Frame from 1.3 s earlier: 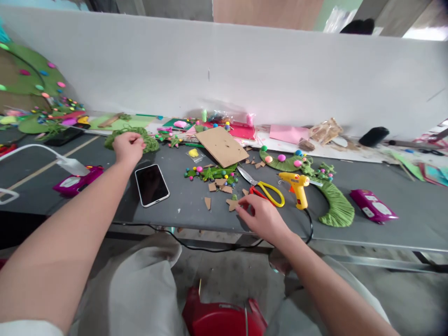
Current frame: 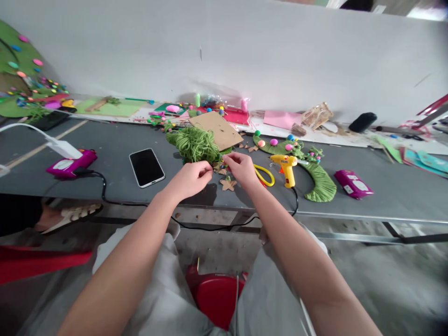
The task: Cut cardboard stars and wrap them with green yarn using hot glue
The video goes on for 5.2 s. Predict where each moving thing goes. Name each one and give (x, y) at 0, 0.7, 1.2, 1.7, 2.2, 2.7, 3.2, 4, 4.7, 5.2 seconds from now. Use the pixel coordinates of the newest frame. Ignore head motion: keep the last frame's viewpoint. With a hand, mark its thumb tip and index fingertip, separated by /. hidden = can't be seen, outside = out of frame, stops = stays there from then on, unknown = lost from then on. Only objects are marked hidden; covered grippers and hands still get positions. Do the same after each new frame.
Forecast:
green yarn bundle: (194, 144) (194, 144) (194, 144) (192, 140) (192, 141) (181, 141) (184, 138) (186, 142) (182, 130) (195, 136)
left hand: (213, 173)/(211, 178) (219, 189)/(222, 191) (210, 164)/(210, 161) (207, 147)/(205, 149) (201, 147)/(201, 146) (206, 154)/(189, 139) (209, 166)/(195, 134) (189, 144)/(194, 143) (204, 147)/(206, 146) (216, 164)/(216, 162)
right hand: (222, 156)/(222, 161) (203, 161)/(205, 170) (215, 149)/(216, 152) (211, 174)/(208, 177) (230, 223)/(229, 227) (211, 154)/(212, 161) (194, 152)/(195, 157) (203, 216)/(205, 218) (204, 147)/(202, 153) (206, 156)/(208, 163)

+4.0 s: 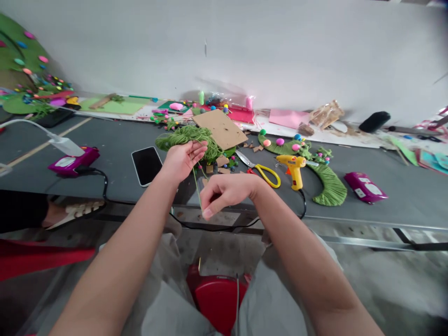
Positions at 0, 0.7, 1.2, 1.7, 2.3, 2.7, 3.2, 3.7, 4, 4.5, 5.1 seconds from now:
green yarn bundle: (189, 140) (185, 127) (199, 134) (205, 126) (202, 130) (196, 126) (188, 120) (192, 121) (197, 117) (181, 122) (187, 125)
left hand: (192, 143)/(198, 142) (208, 145)/(210, 145) (220, 164)/(220, 161) (208, 143)/(206, 143) (202, 140)/(213, 139) (194, 137)/(197, 128) (189, 135)/(192, 126) (197, 141)/(194, 130) (197, 141)/(194, 130) (187, 143)/(186, 134) (193, 140)/(193, 132)
right hand: (206, 219)/(207, 221) (208, 145)/(206, 152) (210, 155)/(212, 162) (204, 153)/(205, 163) (205, 162)/(209, 172) (202, 190)/(203, 198) (214, 212)/(218, 218) (211, 153)/(211, 154) (202, 154)/(204, 151) (209, 146)/(208, 154) (200, 166)/(198, 174)

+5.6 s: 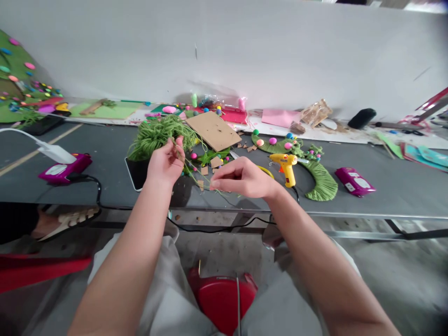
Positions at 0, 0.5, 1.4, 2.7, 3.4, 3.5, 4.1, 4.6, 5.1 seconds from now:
green yarn bundle: (161, 136) (170, 131) (171, 127) (164, 126) (182, 126) (184, 126) (159, 131) (178, 131) (184, 131)
left hand: (172, 141)/(174, 135) (182, 139)/(181, 143) (178, 137)/(178, 143) (174, 142)/(166, 141) (190, 146)/(182, 147) (188, 146)/(182, 146) (167, 135)/(166, 140) (192, 140)/(191, 147) (200, 143)/(198, 151)
right hand: (212, 185)/(214, 193) (218, 160)/(216, 164) (204, 177)/(213, 185) (226, 190)/(233, 197) (200, 166)/(202, 171) (203, 164)/(205, 172) (217, 206)/(224, 207) (212, 175)/(213, 175) (204, 174)/(210, 178)

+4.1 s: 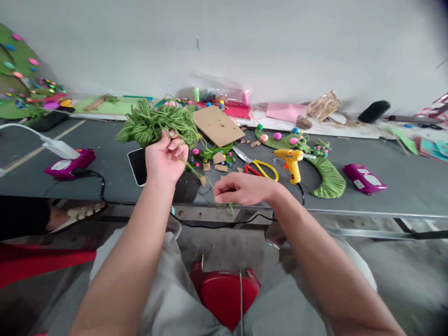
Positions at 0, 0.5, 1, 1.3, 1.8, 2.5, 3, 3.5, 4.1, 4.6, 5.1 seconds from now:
green yarn bundle: (160, 125) (178, 125) (185, 125) (179, 128) (170, 137) (165, 137) (164, 131) (145, 120) (192, 117) (200, 119) (192, 112)
left hand: (168, 129)/(166, 134) (193, 135)/(192, 141) (201, 138)/(199, 146) (196, 137)/(197, 142) (186, 137)/(189, 140) (185, 139)/(184, 141) (170, 134)/(172, 137) (152, 130)/(152, 132) (207, 141)/(200, 150) (210, 149)/(203, 156) (206, 141)/(196, 148)
right hand: (219, 202)/(226, 204) (213, 171)/(215, 171) (206, 170)/(212, 174) (210, 169)/(217, 175) (239, 160)/(243, 167) (287, 127)/(286, 138) (285, 134)/(291, 140) (325, 123)/(337, 135) (222, 154)/(225, 158) (205, 163)/(210, 164) (220, 165)/(221, 170)

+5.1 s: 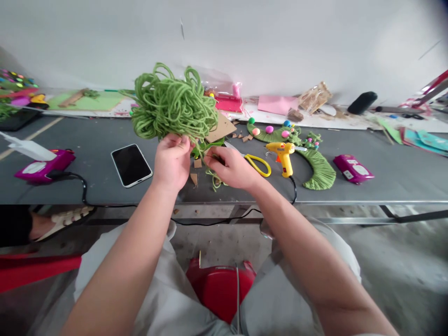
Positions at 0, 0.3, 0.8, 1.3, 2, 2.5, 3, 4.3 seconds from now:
green yarn bundle: (174, 105) (155, 104) (129, 107) (164, 107) (182, 110) (183, 111) (179, 110) (145, 106)
left hand: (193, 136)/(182, 144) (177, 126)/(170, 136) (153, 122)/(145, 131) (190, 134)/(186, 136) (200, 138)/(194, 145) (200, 139)/(196, 144) (200, 140)/(193, 145) (166, 126)/(154, 130)
right hand: (209, 161)/(211, 167) (219, 169)/(224, 173) (253, 176)/(260, 179) (225, 159)/(225, 158) (198, 153)/(205, 161) (197, 160)/(201, 161) (198, 157)/(206, 165) (221, 174)/(225, 179)

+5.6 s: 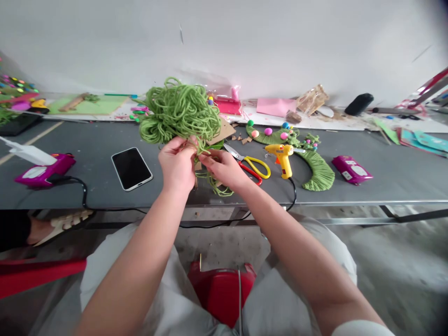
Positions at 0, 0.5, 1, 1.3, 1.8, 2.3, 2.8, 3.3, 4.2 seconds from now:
green yarn bundle: (180, 113) (175, 115) (175, 115) (174, 117) (169, 117) (154, 118) (115, 115) (170, 112) (171, 109)
left hand: (202, 140)/(197, 142) (196, 143)/(192, 144) (194, 141)/(192, 143) (195, 142)/(191, 144) (189, 143)/(181, 146) (181, 139)/(173, 145) (143, 134)/(128, 134) (190, 134)/(184, 142) (194, 130)/(185, 140)
right hand: (196, 157)/(198, 162) (187, 165)/(197, 169) (186, 164)/(192, 163) (192, 159)/(200, 165) (201, 169)/(202, 175) (221, 183)/(223, 187) (245, 169)/(247, 175) (215, 155)/(210, 157) (212, 158)/(219, 168)

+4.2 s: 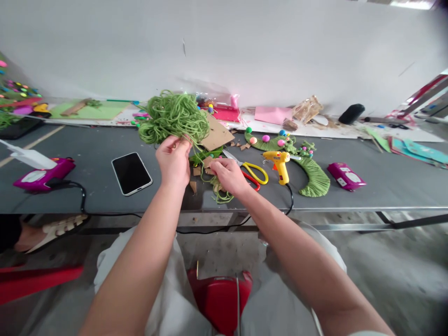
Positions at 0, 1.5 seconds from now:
green yarn bundle: (174, 118) (186, 122)
left hand: (195, 138)/(186, 147) (202, 142)/(200, 145)
right hand: (212, 164)/(219, 174) (200, 157)/(206, 168)

